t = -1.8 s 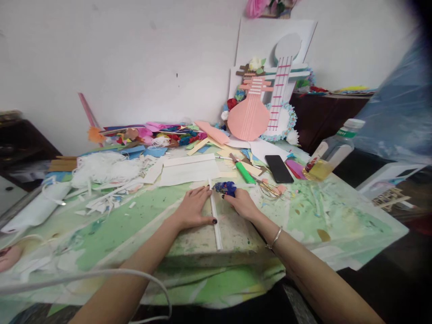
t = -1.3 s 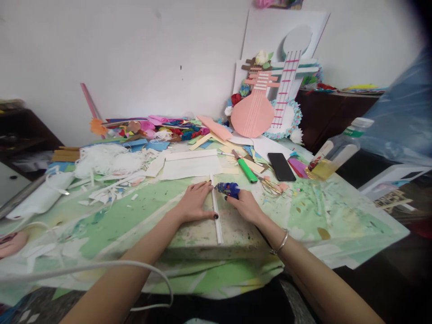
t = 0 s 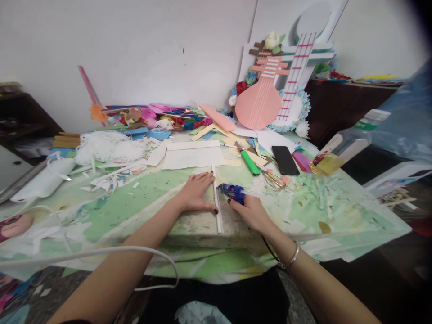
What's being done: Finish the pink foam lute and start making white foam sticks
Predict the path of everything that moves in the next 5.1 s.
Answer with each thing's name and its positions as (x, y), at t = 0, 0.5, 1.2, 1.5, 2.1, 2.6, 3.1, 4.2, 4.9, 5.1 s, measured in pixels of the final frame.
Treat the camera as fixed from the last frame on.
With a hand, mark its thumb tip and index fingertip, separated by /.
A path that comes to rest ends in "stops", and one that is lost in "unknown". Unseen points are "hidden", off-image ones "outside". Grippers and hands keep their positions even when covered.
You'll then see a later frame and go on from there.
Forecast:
blue hot glue gun: (232, 193) (231, 187) (232, 191) (236, 202) (239, 212) (242, 218) (245, 227) (247, 239) (252, 248) (252, 247)
right hand: (231, 199)/(230, 201) (230, 194)/(231, 201) (231, 198)/(230, 199) (235, 210)/(231, 208) (239, 220)/(242, 228) (242, 227)/(247, 236) (244, 236)/(252, 246) (248, 249)/(253, 258) (253, 260)/(260, 270) (252, 259)/(256, 267)

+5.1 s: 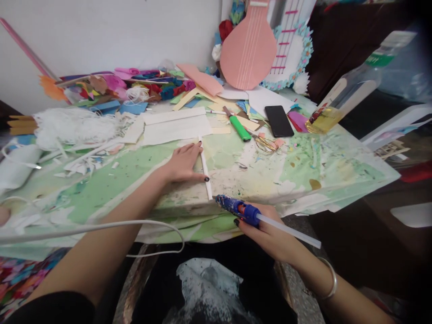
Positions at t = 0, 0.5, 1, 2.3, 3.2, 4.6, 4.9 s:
white foam stick: (205, 168) (206, 169) (207, 171) (207, 171) (207, 170) (185, 173) (195, 152)
blue hot glue gun: (240, 210) (252, 176) (229, 119) (220, 125) (220, 125) (224, 119) (222, 122)
left hand: (208, 179)/(206, 148) (209, 178)/(204, 145) (210, 179)/(208, 149) (207, 172)/(209, 141) (208, 168)/(206, 143) (199, 147)/(198, 153) (204, 147)/(201, 149)
right hand: (240, 220)/(244, 226) (247, 187)/(250, 195) (226, 128)/(229, 126) (222, 133)/(224, 127) (223, 133)/(224, 128) (225, 130)/(226, 122) (218, 134)/(219, 130)

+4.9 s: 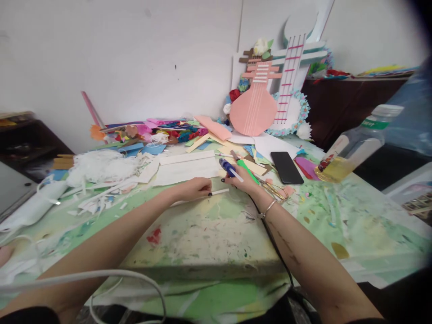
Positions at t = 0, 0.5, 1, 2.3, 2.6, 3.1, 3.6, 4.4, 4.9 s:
white foam stick: (201, 196) (193, 199) (192, 201) (195, 188) (189, 169) (178, 169) (179, 170) (180, 171) (183, 173)
blue hot glue gun: (229, 168) (223, 174) (222, 177) (235, 160) (234, 160) (214, 178) stops
left hand: (210, 192)/(207, 194) (175, 198)/(180, 199) (170, 205)/(179, 207) (189, 194)/(194, 196) (191, 174)/(195, 175) (183, 175)/(183, 173) (186, 178)/(185, 177) (187, 179)/(186, 178) (188, 180)/(188, 180)
right hand: (225, 179)/(226, 175) (222, 188)/(223, 183) (223, 191)/(223, 185) (227, 168)/(231, 169) (221, 168)/(227, 169) (206, 189)/(209, 187) stops

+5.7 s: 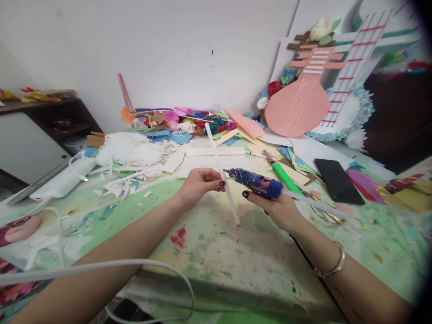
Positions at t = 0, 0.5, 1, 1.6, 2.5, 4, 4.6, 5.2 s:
white foam stick: (222, 174) (222, 173) (215, 165) (214, 165) (214, 164) (206, 158) (202, 155) (197, 153)
blue hot glue gun: (258, 184) (258, 184) (257, 185) (256, 187) (267, 184) (261, 188) stops
left hand: (228, 184)/(225, 182) (227, 183)/(225, 181) (224, 177)/(220, 176) (221, 173)/(217, 172) (221, 173)/(218, 171) (211, 163)/(207, 162) (206, 160)/(201, 159) (201, 157)/(195, 154)

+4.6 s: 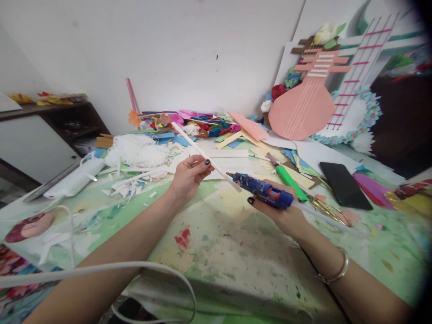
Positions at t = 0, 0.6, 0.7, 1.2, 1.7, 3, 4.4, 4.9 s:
white foam stick: (207, 157) (202, 156) (199, 154) (217, 168) (238, 194) (245, 203) stops
blue hot glue gun: (265, 191) (266, 190) (271, 185) (252, 197) (253, 209) stops
left hand: (211, 162)/(206, 161) (206, 159)/(200, 157) (205, 158)/(199, 156) (218, 169)/(217, 164) (240, 195)/(244, 192) (247, 209)/(247, 207) stops
right hand: (250, 200)/(253, 198) (253, 197)/(259, 198) (256, 191)/(263, 193) (254, 209)/(259, 202) (253, 191)/(250, 190) (251, 193)/(247, 192) (249, 198)/(248, 197) (249, 200)/(244, 196)

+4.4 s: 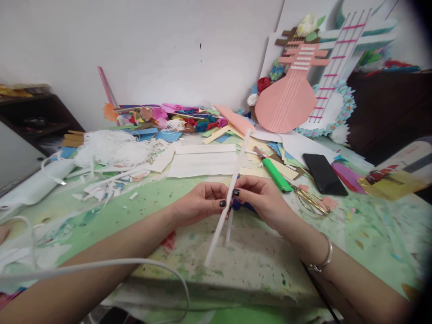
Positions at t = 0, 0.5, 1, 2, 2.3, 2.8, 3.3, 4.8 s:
left hand: (230, 205)/(233, 202) (229, 206)/(234, 201) (229, 206)/(237, 199) (229, 203)/(238, 193) (230, 202)/(239, 191) (231, 202)/(237, 192) (232, 202)/(235, 192) (231, 201)/(228, 194)
right hand: (234, 193)/(233, 191) (234, 195)/(230, 191) (233, 193)/(228, 191) (233, 197)/(229, 189) (233, 197)/(228, 189) (231, 197)/(226, 188) (233, 197)/(227, 189) (257, 171)/(253, 165)

